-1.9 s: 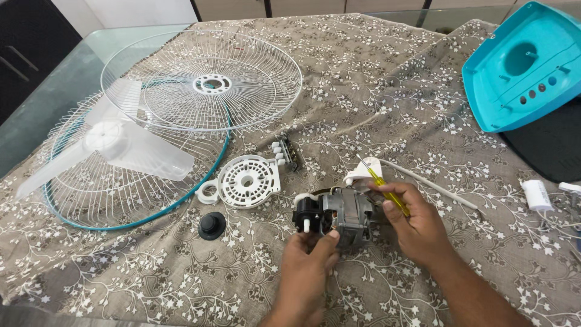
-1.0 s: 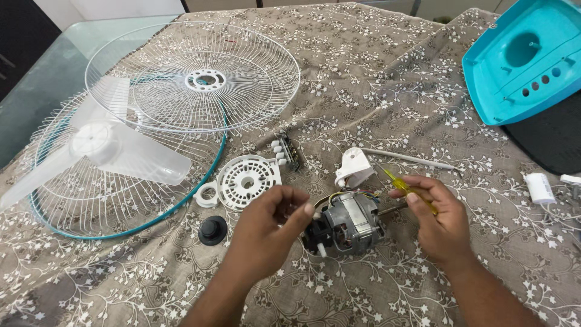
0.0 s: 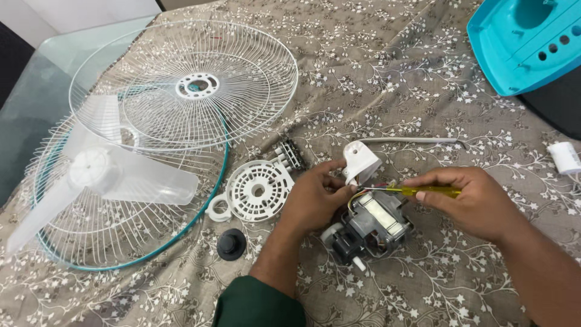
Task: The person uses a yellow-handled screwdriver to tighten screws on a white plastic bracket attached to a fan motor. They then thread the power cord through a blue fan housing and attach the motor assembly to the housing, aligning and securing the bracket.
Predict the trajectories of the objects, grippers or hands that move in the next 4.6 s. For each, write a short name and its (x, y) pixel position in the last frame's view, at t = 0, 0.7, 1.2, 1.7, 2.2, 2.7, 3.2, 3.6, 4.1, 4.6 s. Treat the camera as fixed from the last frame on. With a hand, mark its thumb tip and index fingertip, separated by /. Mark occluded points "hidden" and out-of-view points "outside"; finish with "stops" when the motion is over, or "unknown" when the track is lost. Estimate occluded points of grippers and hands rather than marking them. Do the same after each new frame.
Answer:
yellow-handled screwdriver: (413, 191) (415, 188) (411, 201) (417, 209) (410, 202) (412, 204) (410, 205) (405, 202) (402, 206) (411, 203)
grey metal fan motor: (375, 223) (375, 223) (377, 228) (387, 239) stops
white plastic bracket: (360, 162) (362, 164) (365, 166) (357, 168) (354, 169) (350, 171) (348, 172) stops
left hand: (352, 191)/(341, 163) (355, 191)/(342, 166) (361, 178)/(357, 192) (363, 181)/(359, 178) (359, 183)/(358, 178) (359, 184)/(357, 178) (357, 186)/(354, 180) stops
right hand: (416, 196)/(408, 186) (413, 197)/(400, 185) (419, 214)/(406, 194) (426, 222)/(409, 200) (426, 207)/(406, 197) (430, 217)/(405, 196) (421, 209)/(404, 196) (411, 205)/(403, 200) (410, 209)/(405, 200) (414, 215)/(420, 195)

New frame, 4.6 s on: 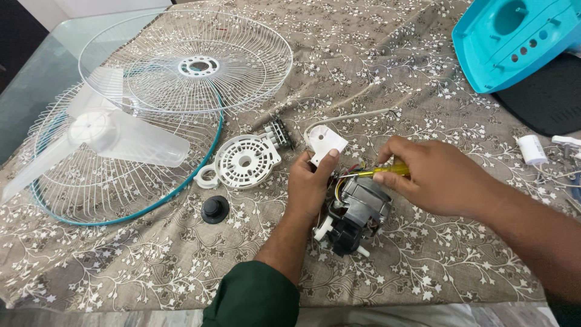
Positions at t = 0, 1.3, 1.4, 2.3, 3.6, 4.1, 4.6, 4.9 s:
yellow-handled screwdriver: (381, 170) (371, 177) (369, 177) (379, 175) stops
right hand: (382, 179)/(390, 164) (378, 177)/(398, 178) (376, 175)/(389, 174) (383, 185)/(389, 182) (390, 181)/(388, 168) (384, 185)/(385, 170) (400, 178)/(385, 164) (390, 180)/(383, 167)

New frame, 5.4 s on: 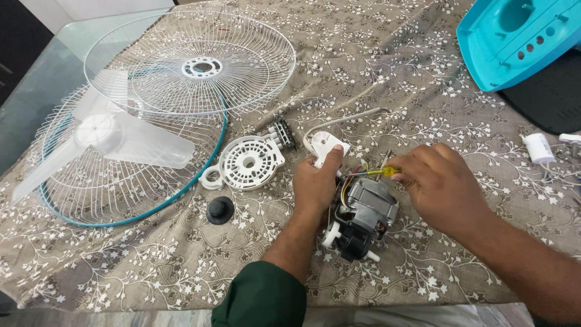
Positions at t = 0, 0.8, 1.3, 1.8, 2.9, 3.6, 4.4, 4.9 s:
yellow-handled screwdriver: (388, 171) (386, 177) stops
right hand: (399, 178)/(392, 165) (395, 187)/(407, 173) (388, 186)/(390, 177) (397, 186)/(399, 183) (391, 183)/(388, 174) (381, 174)/(391, 183) (383, 176)/(393, 184) (399, 188)/(390, 174)

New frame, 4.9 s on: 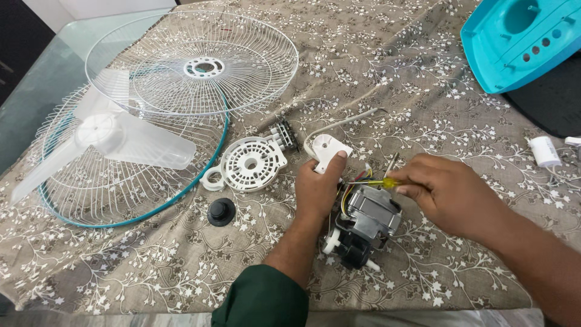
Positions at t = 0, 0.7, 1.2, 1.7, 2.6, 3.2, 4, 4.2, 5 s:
yellow-handled screwdriver: (388, 183) (386, 187) (387, 181) (390, 188) (384, 189) (388, 190) (442, 177) (447, 180) (488, 175)
grey metal fan motor: (369, 217) (366, 218) (368, 217) (365, 219) (362, 217) (362, 218) (360, 216) (356, 214) (354, 212)
white plastic bracket: (330, 151) (332, 151) (331, 150) (331, 151) (331, 151) (331, 150) (334, 152) (331, 158) (334, 169)
left hand: (342, 155)/(338, 163) (344, 155)/(341, 162) (343, 156)/(341, 163) (343, 157)/(340, 165) (342, 157)/(341, 166) (341, 156)/(341, 165) (340, 159)/(324, 150) (344, 166)/(321, 153) (363, 237)/(318, 192)
right hand: (401, 192)/(393, 178) (389, 191)/(393, 189) (389, 186)/(392, 176) (394, 199)/(394, 189) (389, 183)/(400, 201) (398, 193)/(390, 187) (441, 176)/(440, 175) (443, 179)/(443, 174) (480, 174)/(472, 159)

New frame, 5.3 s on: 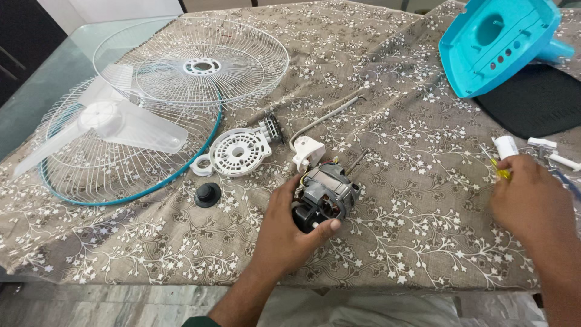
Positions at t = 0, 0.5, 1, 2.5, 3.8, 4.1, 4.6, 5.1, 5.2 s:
yellow-handled screwdriver: (501, 171) (495, 181) stops
grey metal fan motor: (325, 194) (328, 194) (330, 199) (321, 162) (320, 113) (319, 114) (315, 115) (320, 121) (321, 119)
white plastic bracket: (308, 152) (310, 152) (323, 153) (377, 185) (369, 139) stops
blue plastic fan base housing: (497, 45) (497, 45) (497, 45) (497, 45) (497, 45) (497, 45) (532, 34) (501, 58) (499, 61)
left hand: (341, 226)/(296, 174) (339, 231)/(294, 178) (316, 231)/(291, 188) (345, 180)/(310, 153) (338, 123)/(296, 100) (339, 123)/(293, 101) (335, 124)/(294, 102) (331, 130)/(299, 105) (341, 141)/(314, 107)
right hand: (499, 183)/(509, 169) (412, 172)/(426, 155) (358, 177)/(363, 178) (390, 150)/(408, 125) (452, 114)/(468, 108) (500, 74)/(513, 75) (557, 71)/(542, 64) (559, 119)/(519, 110) (556, 123)/(502, 125)

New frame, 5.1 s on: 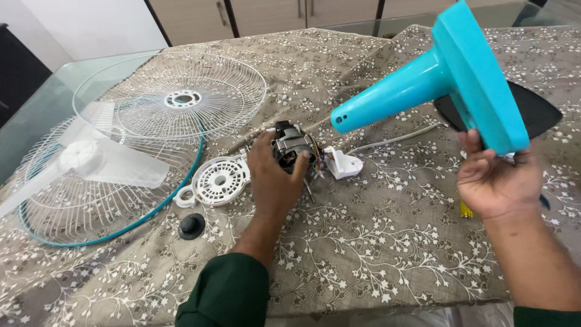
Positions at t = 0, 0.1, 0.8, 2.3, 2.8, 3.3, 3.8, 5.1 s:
white plastic bracket: (343, 163) (343, 163) hidden hidden (309, 197) (295, 202) (281, 201) (281, 201)
white power cord: (393, 140) (393, 140) (393, 140) (390, 147) (395, 179) (393, 167) (377, 162) (363, 179)
blue plastic fan base housing: (458, 77) (458, 80) (451, 63) (503, 80) (475, 79) (475, 81) (472, 80) (442, 91)
left hand: (305, 156)/(271, 133) (315, 166)/(285, 135) (367, 176)/(334, 129) (363, 164)/(353, 155) (371, 196)/(364, 175) (381, 189)/(371, 185) (370, 172)/(363, 177) (370, 192)/(350, 178)
right hand: (518, 132)/(482, 125) (517, 136)/(468, 140) (469, 141)/(397, 143) (471, 119)/(454, 116) (422, 134)/(414, 126) (424, 130)/(415, 123) (428, 126)/(418, 119) (394, 148)/(388, 140)

